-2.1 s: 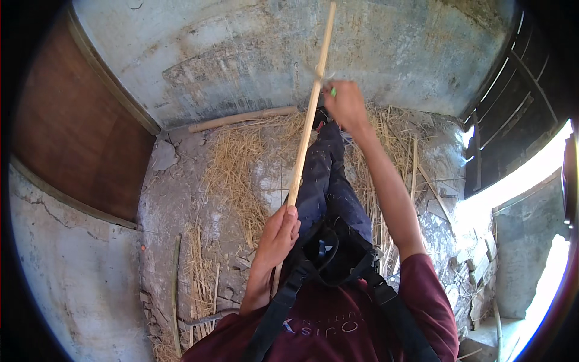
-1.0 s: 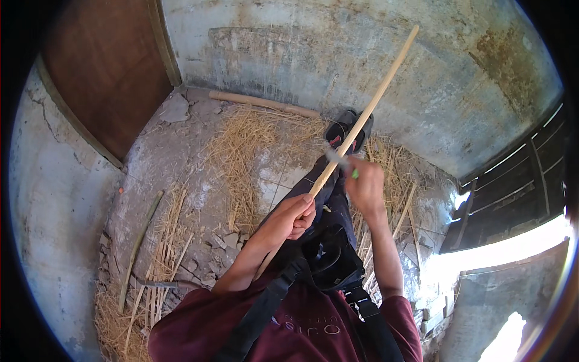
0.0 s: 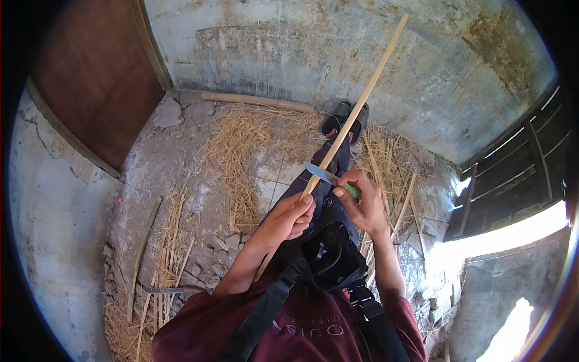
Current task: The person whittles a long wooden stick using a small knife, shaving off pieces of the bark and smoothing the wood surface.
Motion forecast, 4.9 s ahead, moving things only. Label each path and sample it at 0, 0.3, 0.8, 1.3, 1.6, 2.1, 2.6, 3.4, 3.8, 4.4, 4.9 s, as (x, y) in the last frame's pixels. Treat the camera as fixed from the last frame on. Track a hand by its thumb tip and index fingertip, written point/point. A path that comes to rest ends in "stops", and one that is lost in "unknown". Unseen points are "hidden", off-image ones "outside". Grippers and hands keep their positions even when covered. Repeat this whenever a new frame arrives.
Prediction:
long wooden stick: (338, 142) (341, 155) (342, 157) (343, 156) (349, 160) (358, 150) (342, 147) (348, 134) (343, 136) (332, 150) (333, 141)
small knife with green handle: (333, 180) (332, 190) (325, 197) (328, 195) (328, 199) (354, 172) (329, 184) hidden hidden (320, 187) (363, 124)
left hand: (310, 196)/(307, 216) (314, 203)/(312, 222) (314, 207)/(310, 226) (318, 209)/(316, 226) (320, 212)/(316, 230) (320, 210)/(314, 230) (313, 207)/(309, 224) (307, 209)/(306, 228) (308, 202)/(312, 214) (312, 209)/(312, 214) (307, 209)/(304, 218)
right hand: (334, 190)/(342, 182) (332, 200)/(341, 188) (326, 208)/(337, 197) (327, 207)/(338, 199) (328, 210)/(339, 204) (352, 182)/(358, 183) (329, 192)/(339, 190) (411, 116)/(411, 121) (383, 147)/(388, 145) (323, 197)/(332, 192) (362, 134)/(366, 134)

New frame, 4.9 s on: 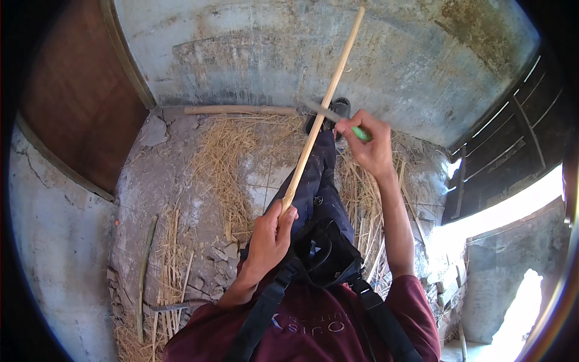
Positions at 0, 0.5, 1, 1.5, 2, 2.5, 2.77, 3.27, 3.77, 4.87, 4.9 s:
long wooden stick: (311, 139) (304, 133) (293, 134) (303, 137) (321, 166) (319, 160) (313, 165) (322, 173) (313, 168) (309, 161) (313, 159)
small knife with green handle: (338, 119) (323, 109) (343, 70) (387, 98) (369, 112) (351, 125) (346, 158) (349, 140) (385, 96) (387, 123) (387, 123)
left hand: (293, 208)/(292, 218) (289, 207)/(284, 211) (282, 213)/(280, 217) (276, 209)/(276, 225) (295, 217)/(298, 226) (314, 179)/(322, 175) (308, 180)/(316, 191) (311, 196)/(313, 212) (299, 202)/(301, 217) (287, 191)/(289, 206) (293, 187)/(295, 202)
right hand: (338, 130)/(343, 129) (330, 114)/(338, 115) (350, 71)/(355, 73) (379, 102)/(386, 96) (351, 116)/(345, 109) (334, 139)/(331, 129) (337, 165)/(352, 139) (346, 152)/(356, 149) (388, 107)/(391, 108) (382, 125)/(380, 118) (381, 125)/(376, 116)

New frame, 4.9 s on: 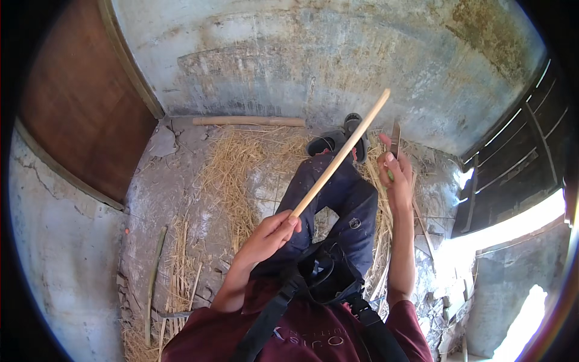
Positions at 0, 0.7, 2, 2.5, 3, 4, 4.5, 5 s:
long wooden stick: (314, 190) (376, 151) (375, 152) (373, 151) (372, 146) (349, 153) (370, 152) (372, 153)
small knife with green handle: (394, 148) (437, 134) (353, 166) (350, 170) (360, 161) (410, 152) (351, 170) (363, 168)
left hand: (293, 219)/(296, 233) (305, 191)/(300, 174) (335, 178)/(335, 178) (337, 182)/(338, 183) (340, 176)/(342, 177) (321, 179)/(319, 181) (337, 184)/(338, 191) (341, 186)/(342, 190)
right hand: (387, 152)/(383, 140) (432, 131)/(421, 131) (356, 176)/(361, 167) (353, 180)/(355, 172) (363, 171)/(365, 167) (406, 160)/(410, 160) (353, 180)/(357, 173) (365, 176)/(370, 172)

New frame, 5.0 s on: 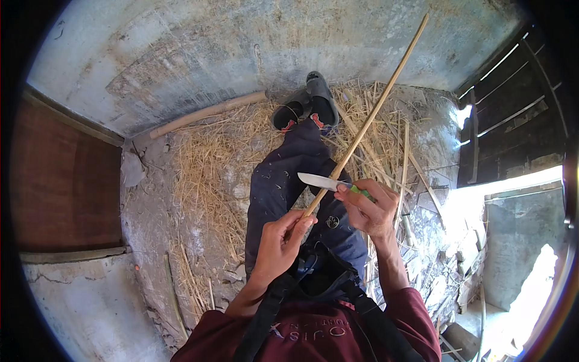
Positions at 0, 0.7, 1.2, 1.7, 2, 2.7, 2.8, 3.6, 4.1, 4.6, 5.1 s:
long wooden stick: (346, 157) (323, 150) (332, 157) (318, 168) (261, 171) (339, 157) (343, 159) (329, 163) (342, 161) (336, 160) (345, 162)
small knife with green handle: (336, 186) (327, 190) (319, 187) (319, 191) (318, 194) (318, 199) (314, 203) (321, 203) (325, 203) (323, 211) (314, 216)
left hand: (309, 220)/(312, 220) (288, 211)/(297, 222) (298, 217)/(304, 216) (275, 230)/(279, 227) (248, 226)/(255, 230) (301, 215)/(304, 228) (301, 218)/(304, 230) (289, 231)/(288, 246) (301, 224)/(303, 243) (293, 224)/(301, 248) (299, 229)/(299, 250)
right hand: (340, 195)/(346, 192) (329, 200)/(333, 189) (328, 196)/(330, 192) (416, 150)/(417, 144) (445, 176)/(445, 173) (322, 208)/(327, 203) (320, 211)/(325, 205) (391, 173)/(394, 170) (325, 213)/(333, 202) (321, 226)/(331, 215) (320, 229)/(332, 217)

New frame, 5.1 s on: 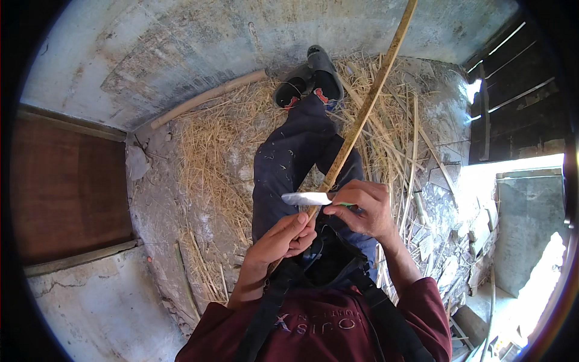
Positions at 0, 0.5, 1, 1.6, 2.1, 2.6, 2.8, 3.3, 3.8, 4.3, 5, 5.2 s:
long wooden stick: (351, 138) (357, 142) (374, 143) (361, 136) (349, 130) (355, 126) (355, 125) (315, 123) (356, 122) (360, 130) (356, 129) (330, 144)
small knife with green handle: (318, 199) (325, 202) (340, 195) (337, 171) (328, 161) (329, 168) (330, 166) (396, 138) (327, 176) (330, 178) (332, 164) (429, 133)
left hand: (303, 213)/(304, 236) (319, 223)/(310, 241) (330, 216)/(324, 209) (325, 200)/(319, 201) (316, 192)/(309, 194) (317, 196)/(308, 198) (318, 195)/(309, 195) (294, 192)/(288, 197) (320, 201)/(315, 199) (317, 201)/(314, 212) (316, 192)/(311, 199) (288, 213)/(287, 219)
right hand: (326, 213)/(338, 199) (328, 209)/(336, 186) (347, 189)/(342, 179) (351, 174)/(350, 162) (340, 166)/(336, 157) (339, 165)/(341, 164) (351, 158)/(353, 152) (397, 146)/(392, 145) (343, 176)/(337, 167) (342, 178)/(336, 168) (344, 160)/(346, 152) (420, 134)/(422, 139)

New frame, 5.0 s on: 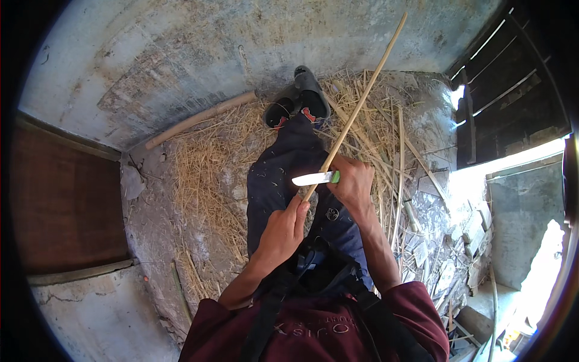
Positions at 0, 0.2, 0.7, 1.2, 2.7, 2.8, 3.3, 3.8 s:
long wooden stick: (338, 144) (315, 160) (315, 146) (332, 142) (327, 148) (326, 148) (327, 151) (326, 157)
small knife with green handle: (318, 178) (411, 142) (321, 199) (310, 192) (306, 196) (304, 198) (318, 180) (363, 163)
left hand: (304, 204)/(301, 212) (280, 225)/(279, 232) (286, 211)/(290, 227) (299, 217)/(294, 222) (292, 220)/(296, 233) stops
right hand: (330, 174)/(331, 167) (402, 144)/(404, 149) (333, 195)/(330, 192) (320, 192)/(318, 184) (318, 197)/(309, 189) (317, 197)/(307, 189) (328, 181)/(321, 173) (335, 174)/(320, 160)

